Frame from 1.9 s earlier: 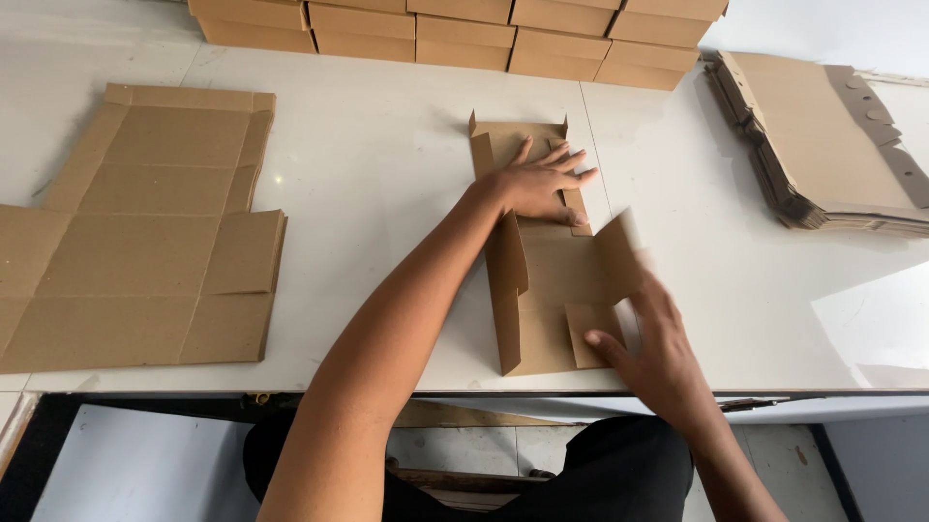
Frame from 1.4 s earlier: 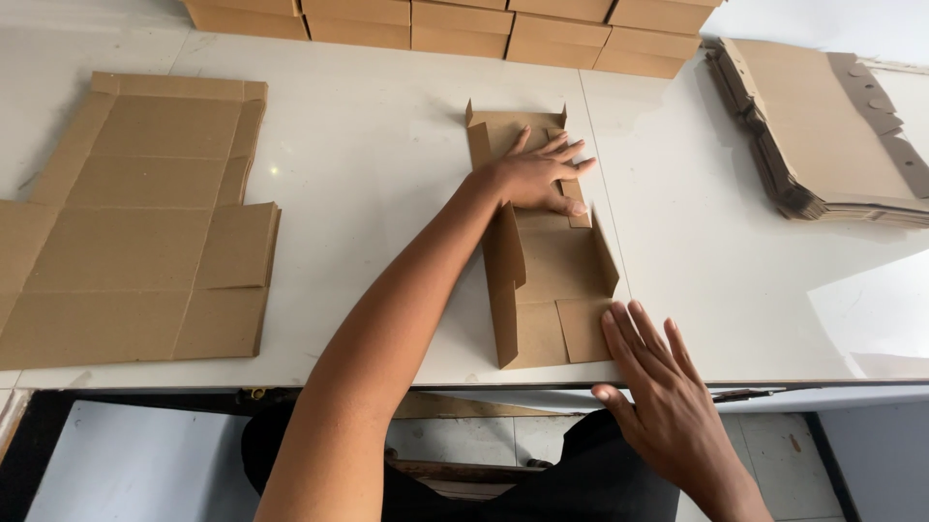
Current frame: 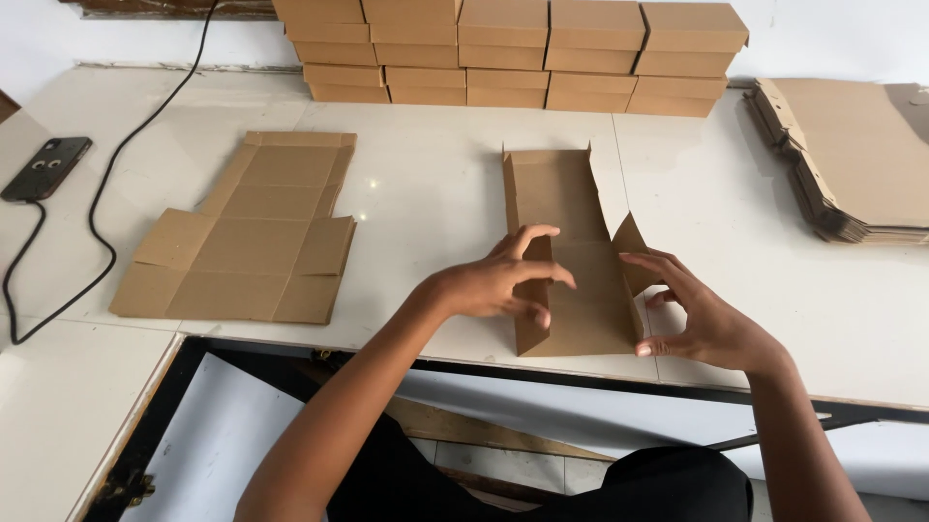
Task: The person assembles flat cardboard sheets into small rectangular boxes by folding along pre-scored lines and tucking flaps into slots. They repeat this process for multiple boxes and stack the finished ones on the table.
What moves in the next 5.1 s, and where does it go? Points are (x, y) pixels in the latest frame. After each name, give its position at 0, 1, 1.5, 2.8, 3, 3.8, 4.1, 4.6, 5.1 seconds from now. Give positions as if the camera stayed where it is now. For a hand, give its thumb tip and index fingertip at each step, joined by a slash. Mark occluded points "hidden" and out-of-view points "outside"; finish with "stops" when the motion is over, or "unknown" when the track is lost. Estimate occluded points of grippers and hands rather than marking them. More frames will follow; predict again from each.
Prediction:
brown cardboard folding box: (569, 255) (565, 228) (560, 210) (578, 186) (577, 185) (573, 183) (573, 185) (572, 189) (562, 212)
left hand: (554, 320)/(570, 290) (517, 248)/(498, 192) (510, 212)/(479, 167) (521, 154)/(531, 98) (510, 162)/(520, 101) (504, 152)/(520, 121) (502, 158)/(505, 114) (514, 148)/(536, 139) (505, 139)/(517, 128)
right hand: (632, 349)/(620, 258) (616, 243)/(606, 203) (634, 222)/(626, 155) (628, 170)/(642, 118) (643, 174)/(666, 123) (651, 181)/(660, 131) (648, 182)/(670, 134) (640, 167)/(649, 144) (620, 323)/(642, 206)

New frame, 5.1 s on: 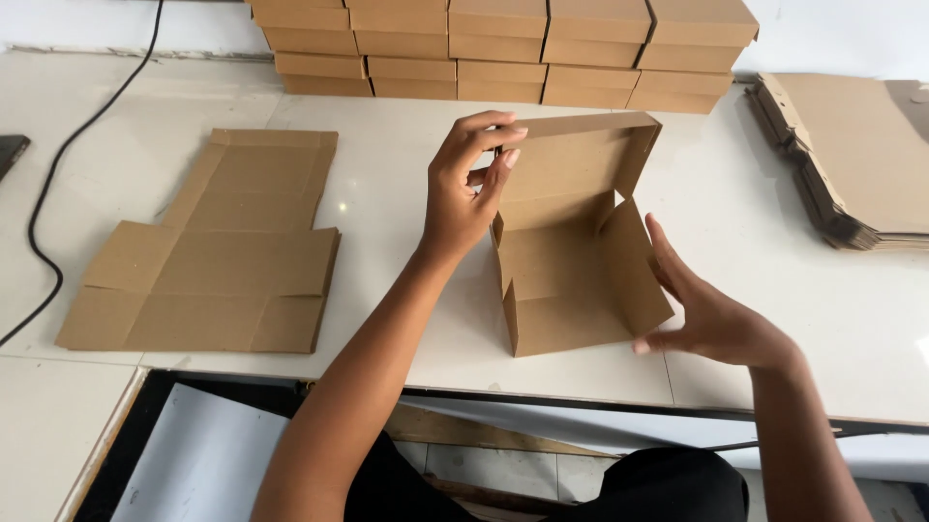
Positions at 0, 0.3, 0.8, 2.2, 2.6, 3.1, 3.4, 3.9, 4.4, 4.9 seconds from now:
brown cardboard folding box: (573, 232) (565, 212) (561, 207) (548, 241) (566, 238) (556, 243) (558, 249) (551, 244) (554, 231) (548, 215)
left hand: (508, 150)/(522, 138) (508, 152)/(529, 135) (502, 150)/(506, 106) (495, 363)/(485, 195) (538, 356)/(508, 215) (525, 361)/(543, 273) (517, 311)/(511, 252) (519, 266)/(515, 242) (511, 228)/(503, 230) (504, 232)/(489, 224)
right hand: (631, 345)/(651, 217) (623, 246)/(626, 218) (599, 210)/(609, 176) (612, 207)/(608, 219) (612, 205)/(608, 217) (609, 198)/(610, 222) (609, 210)/(598, 198) (612, 247)/(590, 181) (639, 222)/(604, 182) (636, 258)/(647, 218)

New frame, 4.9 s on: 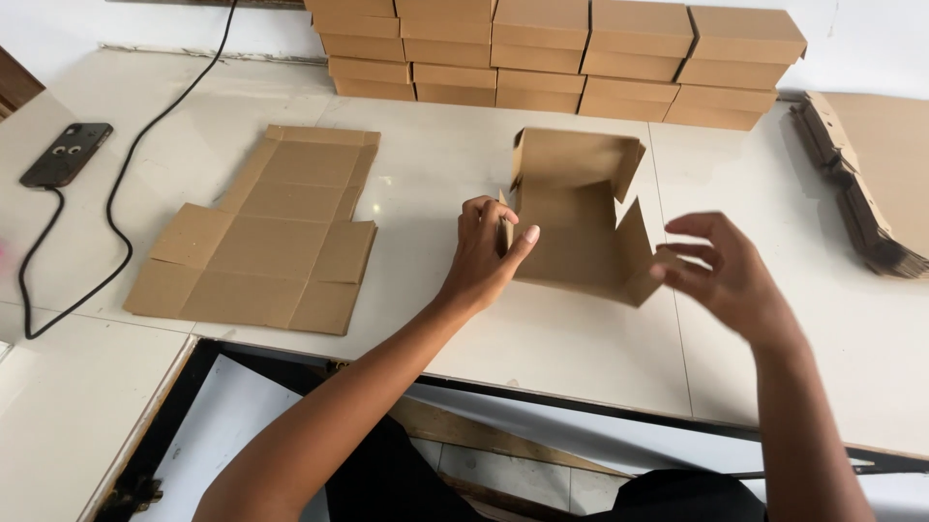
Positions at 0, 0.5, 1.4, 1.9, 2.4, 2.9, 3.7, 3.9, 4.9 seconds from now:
brown cardboard folding box: (575, 220) (575, 238) (584, 242) (587, 246) (595, 221) (595, 210) (610, 201) (609, 202) (613, 232)
left hand: (531, 234)/(517, 226) (545, 247)/(515, 240) (559, 270)/(524, 247) (567, 287)/(531, 251) (550, 210)/(522, 180) (555, 222)/(555, 177) (541, 157)/(539, 130) (531, 153)/(546, 134) (562, 169)/(578, 136)
right hand: (660, 269)/(675, 230) (622, 307)/(642, 263) (637, 321)/(649, 337) (626, 344)/(630, 284) (659, 248)/(682, 194) (660, 236)/(664, 177) (659, 228)/(642, 191) (656, 228)/(644, 200) (688, 175)/(704, 134)

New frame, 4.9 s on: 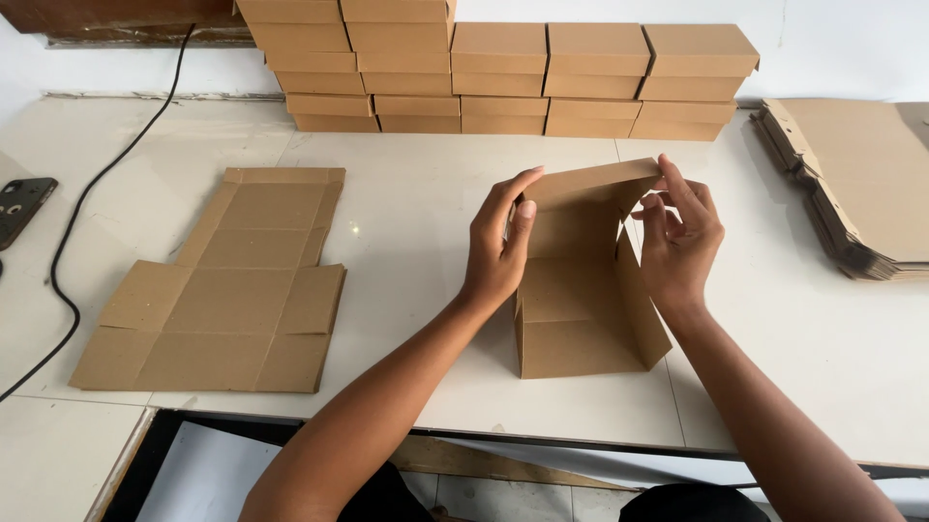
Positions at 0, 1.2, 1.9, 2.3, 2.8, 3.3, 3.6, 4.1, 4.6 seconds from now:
brown cardboard folding box: (584, 264) (573, 246) (581, 257) (584, 255) (579, 254) (579, 257) stops
left hand: (526, 205)/(539, 170) (515, 201)/(523, 171) (524, 210)/(537, 182) (521, 202)/(538, 173) (520, 209)/(538, 182) (521, 207)/(539, 179) (535, 227)/(547, 195) (526, 214)/(538, 187) (527, 217)/(542, 187)
right hand: (654, 200)/(665, 160) (636, 272)/(638, 260) (636, 252)/(634, 223) (649, 254)/(638, 216) (648, 252)/(633, 210) (640, 253)/(628, 215) (647, 249)/(637, 212) (652, 247)/(637, 217) (652, 251)/(634, 219)

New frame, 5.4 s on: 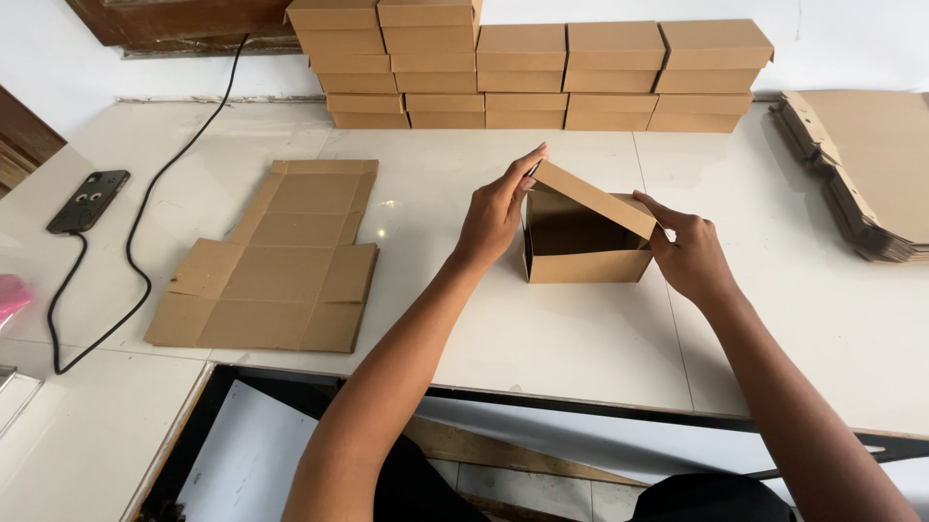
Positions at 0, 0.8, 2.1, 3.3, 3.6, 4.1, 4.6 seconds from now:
brown cardboard folding box: (588, 229) (589, 235) (582, 239) (588, 239) (589, 238) (590, 234) (576, 100)
left hand: (530, 179)/(546, 152) (518, 224)/(530, 203) (534, 272)/(548, 237) (536, 262)/(536, 247) (533, 263)/(532, 241) (536, 267)/(528, 236) (529, 206)/(513, 222)
right hand: (657, 232)/(637, 199) (657, 236)/(637, 197) (632, 274)/(629, 232) (637, 264)/(636, 243) (651, 273)/(653, 227) (617, 277)/(607, 190) (609, 134)/(598, 66)

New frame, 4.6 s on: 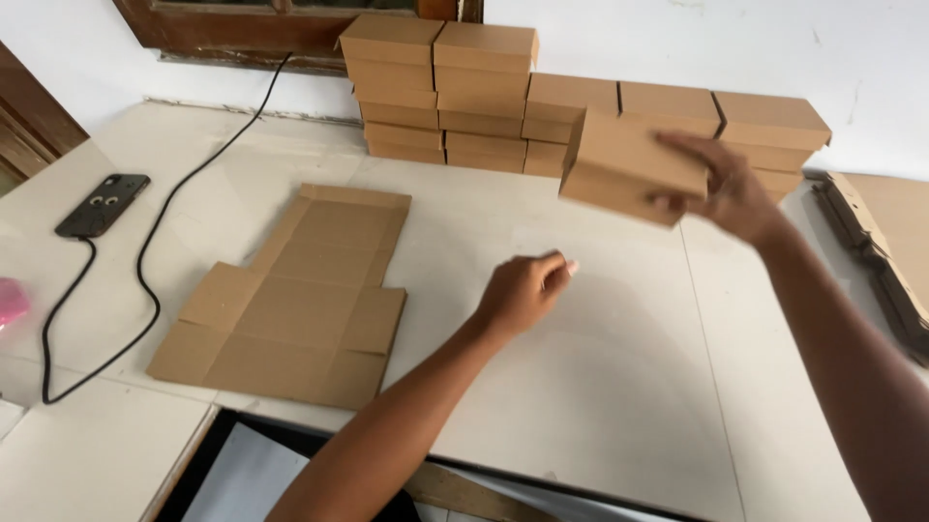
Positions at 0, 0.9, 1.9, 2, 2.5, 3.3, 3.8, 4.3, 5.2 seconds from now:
brown cardboard folding box: (633, 167) (582, 72) stops
flat scored cardboard sheet: (302, 293) (302, 293) (302, 293) (302, 293) (302, 293) (318, 291) (283, 292) (605, 373) (639, 377)
left hand: (571, 268)/(551, 282) (564, 289)/(561, 296) (566, 287)/(559, 292) (551, 309)/(551, 298) (310, 420)/(297, 351) (312, 338)/(291, 329) (281, 310)/(289, 308) (607, 470)/(639, 468) (631, 482)/(636, 407)
right hand: (664, 205)/(661, 136) (600, 97)/(607, 46) (602, 274)/(593, 236) (628, 325)/(610, 298) (631, 310)/(619, 298) (631, 312)/(618, 298) (619, 313)/(619, 257) (734, 467)/(727, 472) (677, 462)/(654, 416)

